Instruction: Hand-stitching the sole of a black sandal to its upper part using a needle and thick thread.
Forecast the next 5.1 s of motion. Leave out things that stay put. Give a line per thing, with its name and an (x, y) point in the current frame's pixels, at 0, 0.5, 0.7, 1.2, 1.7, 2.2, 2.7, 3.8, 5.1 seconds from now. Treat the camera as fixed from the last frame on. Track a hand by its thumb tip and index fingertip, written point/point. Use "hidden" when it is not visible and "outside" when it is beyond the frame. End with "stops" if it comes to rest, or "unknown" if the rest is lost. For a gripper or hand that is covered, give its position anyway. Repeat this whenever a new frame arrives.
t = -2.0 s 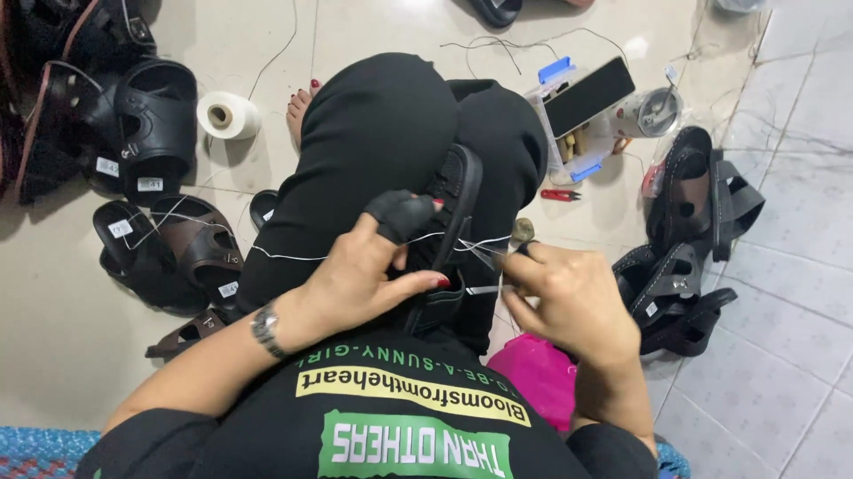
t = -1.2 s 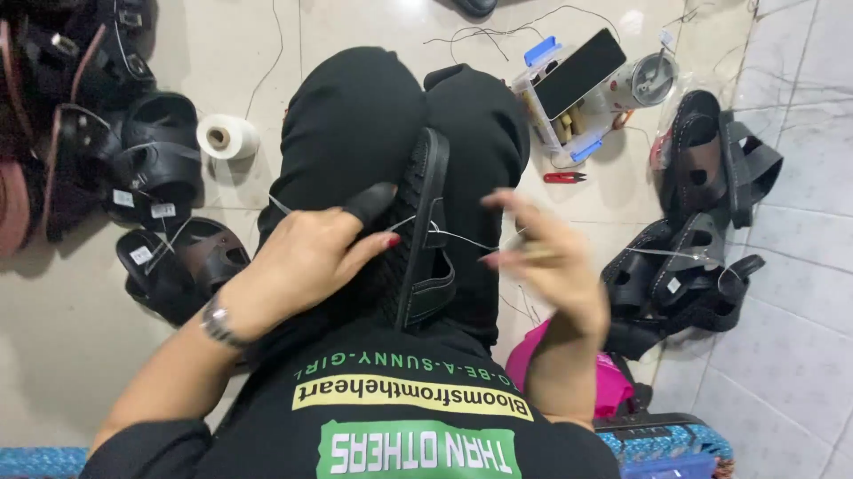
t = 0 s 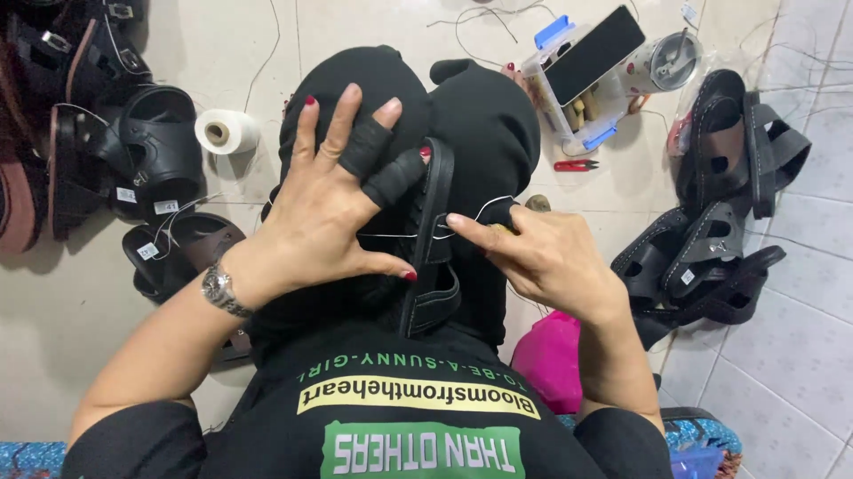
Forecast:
black sandal: (431, 239) (427, 239) (428, 241) (434, 236) (427, 238) (435, 241) (420, 236) (429, 230) (428, 215)
wooden-handled stitching awl: (496, 233) (494, 232) (461, 234) (457, 234) (525, 279) (519, 284) (822, 312) (482, 171) (482, 231)
thick white thread: (446, 232) (446, 232) (446, 232) (408, 228) (428, 235) (457, 249) (452, 224) (413, 232) (436, 219)
left hand: (408, 272)/(424, 153) (416, 272)/(431, 158) (424, 273)/(432, 162) (390, 241)/(393, 211) (404, 274)/(374, 193) (436, 281)/(414, 198) (183, 154)/(159, 194) (388, 287)/(381, 269) (393, 252)/(426, 151)
right hand: (490, 246)/(454, 217) (492, 246)/(450, 211) (457, 251)/(429, 216) (460, 237)/(454, 227) (521, 305)/(510, 244) (508, 300)/(491, 295) outside (431, 168)/(485, 103) (483, 240)/(436, 203)

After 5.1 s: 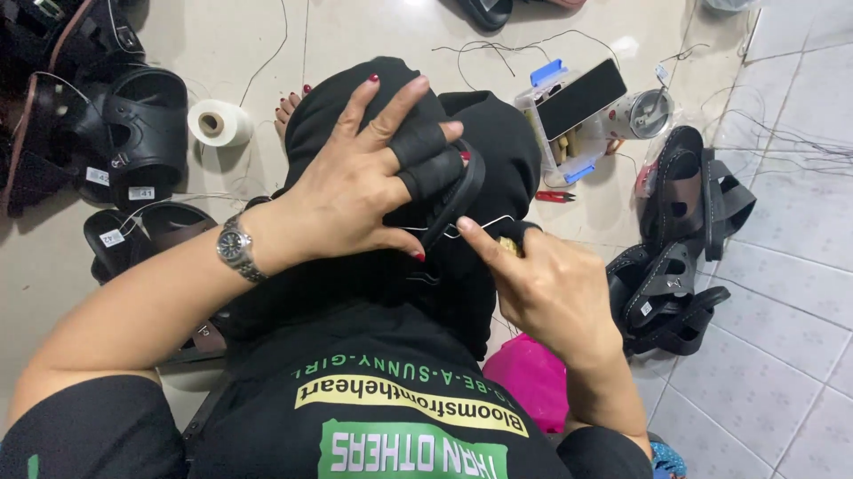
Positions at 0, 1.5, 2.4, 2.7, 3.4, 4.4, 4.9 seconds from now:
wooden-handled stitching awl: (504, 246) (534, 284) (813, 344) (665, 290) (562, 209) (518, 250) (487, 236)
thick white thread: (460, 230) (457, 238) (454, 225) (476, 224) (460, 217) (457, 233) (457, 233)
left hand: (412, 257)/(461, 164) (428, 271)/(410, 182) (174, 105)/(132, 83) (405, 243)/(412, 210) (393, 281)/(356, 291) (435, 255)/(476, 166) (437, 243)/(444, 176)
right hand: (500, 254)/(464, 215) (483, 291)/(507, 244) (847, 354)/(846, 350) (644, 256)/(650, 228) (537, 181)/(533, 195) (508, 263)/(480, 224) (486, 252)/(475, 218)

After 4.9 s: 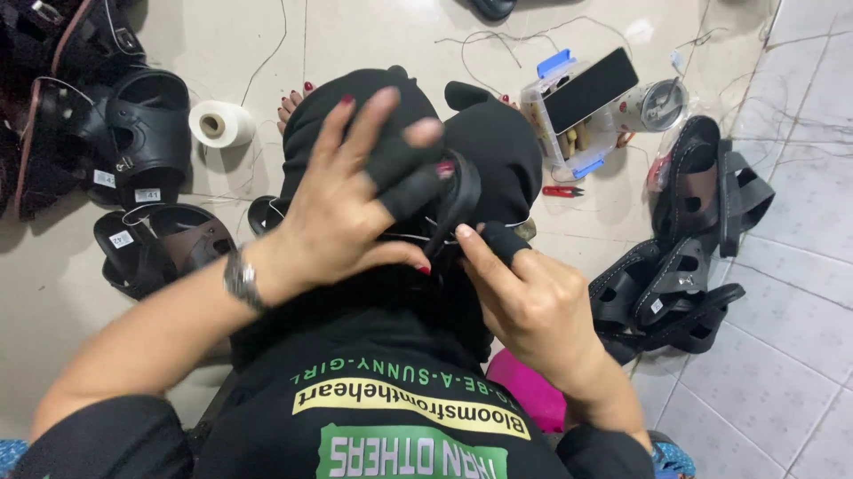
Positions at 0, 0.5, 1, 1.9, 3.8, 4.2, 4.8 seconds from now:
black sandal: (446, 224) (454, 210) (445, 216) (442, 230) (442, 230) (475, 246) (474, 242)
wooden-handled stitching awl: (482, 250) (485, 246) (559, 283) (723, 300) (569, 237) (554, 259) (533, 269)
thick white thread: (450, 241) (451, 231) (468, 240) (464, 232) (428, 184) (499, 251) (474, 254)
left hand: (431, 259)/(436, 190) (434, 262)/(433, 231) (418, 265)/(407, 190) (375, 228)/(355, 202) unknown
right hand: (481, 265)/(470, 232) (481, 247)/(480, 231) (510, 297)/(544, 247) (756, 302)/(763, 275) (535, 229)/(532, 212) (537, 265)/(529, 219) (519, 275)/(503, 241)

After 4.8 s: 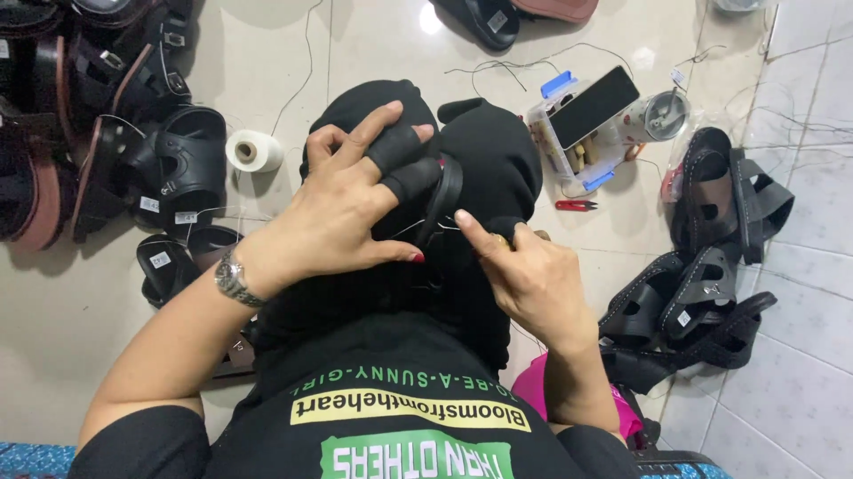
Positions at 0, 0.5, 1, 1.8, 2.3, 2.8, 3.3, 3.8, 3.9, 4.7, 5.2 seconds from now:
wooden-handled stitching awl: (496, 241) (485, 237) (463, 229) (486, 258) (520, 264) (550, 257) (520, 261) (503, 259) (502, 258) (462, 238) (534, 303)
thick white thread: (443, 226) (443, 226) (443, 226) (425, 231) (455, 249) (478, 252) (410, 232) (441, 248) (441, 248) (387, 250) (458, 251)
left hand: (416, 253)/(435, 161) (407, 254)/(432, 166) (415, 248)/(412, 175) (430, 242)/(392, 218) (430, 262)/(416, 211) (442, 266)/(432, 211) (131, 100)/(99, 96) (406, 267)/(437, 170) (411, 267)/(436, 181) (369, 275)/(387, 261) (434, 268)/(410, 226)
right hand: (485, 250)/(462, 212) (480, 249)/(447, 211) (457, 236)/(445, 208) (492, 273)/(458, 241) (469, 270)/(472, 265) (512, 230)/(523, 243) (508, 274)/(491, 229) (498, 275)/(464, 236) (496, 275)/(463, 236) (465, 248)/(459, 223) (514, 299)/(485, 255)

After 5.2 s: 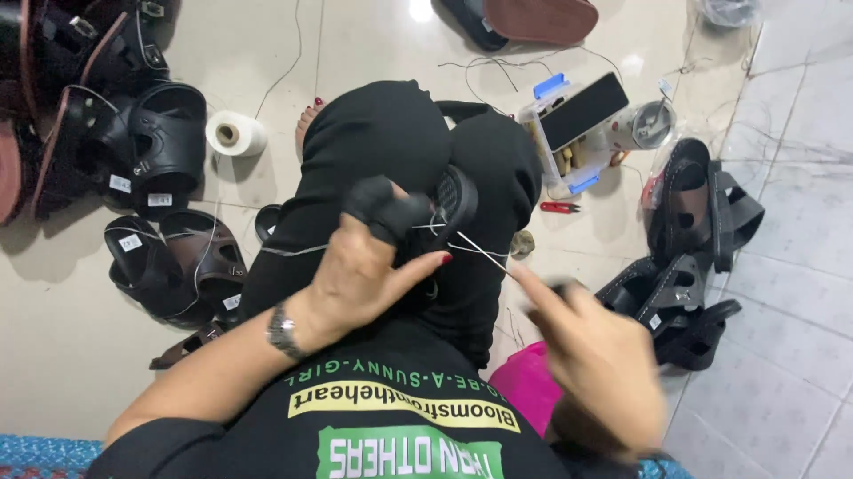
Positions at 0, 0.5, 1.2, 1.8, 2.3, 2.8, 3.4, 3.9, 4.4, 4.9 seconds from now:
black sandal: (448, 220) (446, 206) (445, 221) (445, 221) (445, 221) (437, 191) (446, 212) (449, 213) (449, 204) (439, 213)
wooden-handled stitching awl: (546, 303) (510, 252) (747, 323) (529, 263) (561, 208) (475, 189) (501, 242) (479, 238) (477, 234) (543, 313)
thick white thread: (473, 246) (457, 236) (461, 229) (457, 222) (451, 227) (360, 217) (450, 226) (450, 226) (431, 226) (454, 240)
left hand: (445, 261)/(425, 217) (448, 256)/(443, 198) (229, 149)/(236, 147) (404, 282)/(407, 284) (413, 278)/(371, 286) (413, 267)/(412, 244) (413, 249)/(456, 150) (426, 249)/(459, 176) (397, 250)/(423, 235) (429, 242)/(421, 198)
right hand: (526, 297)/(502, 252) (465, 248)/(474, 238) (751, 303)/(760, 301) (486, 256)/(487, 248) (530, 180)/(541, 172) (462, 187)/(481, 133) (490, 253)/(468, 216) (478, 261)/(461, 223) (474, 242)/(475, 225) (521, 312)/(504, 257)

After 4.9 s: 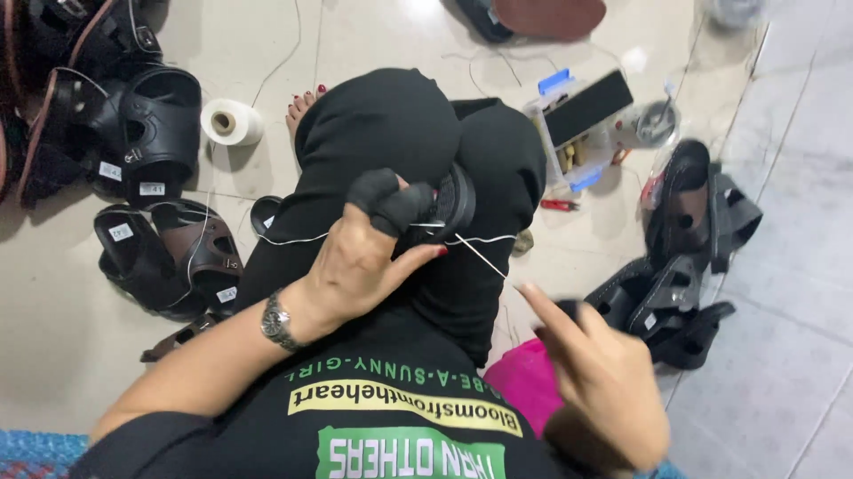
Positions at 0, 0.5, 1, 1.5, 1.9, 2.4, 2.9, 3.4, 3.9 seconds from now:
wooden-handled stitching awl: (553, 319) (504, 282) (486, 279) (824, 394) (551, 276) (582, 221) (524, 251) (490, 245) (494, 242)
thick white thread: (464, 241) (460, 245) (454, 232) (449, 232) (477, 256) (435, 230) (452, 244) (452, 244) (446, 229)
left hand: (438, 243)/(432, 198) (433, 254)/(447, 190) (425, 236)/(432, 190) (272, 146)/(260, 98) (445, 284)/(462, 270) (249, 167)/(265, 164) (429, 261)/(461, 188) (425, 268)/(457, 196) (427, 243)/(440, 228)
right hand: (529, 317)/(515, 260) (466, 274)/(471, 268) (490, 268)/(478, 230) (818, 322)/(813, 325) (504, 284)/(505, 283) (558, 220)/(579, 187) (516, 269)/(489, 229) (491, 268)/(468, 229) (496, 251)/(492, 232)

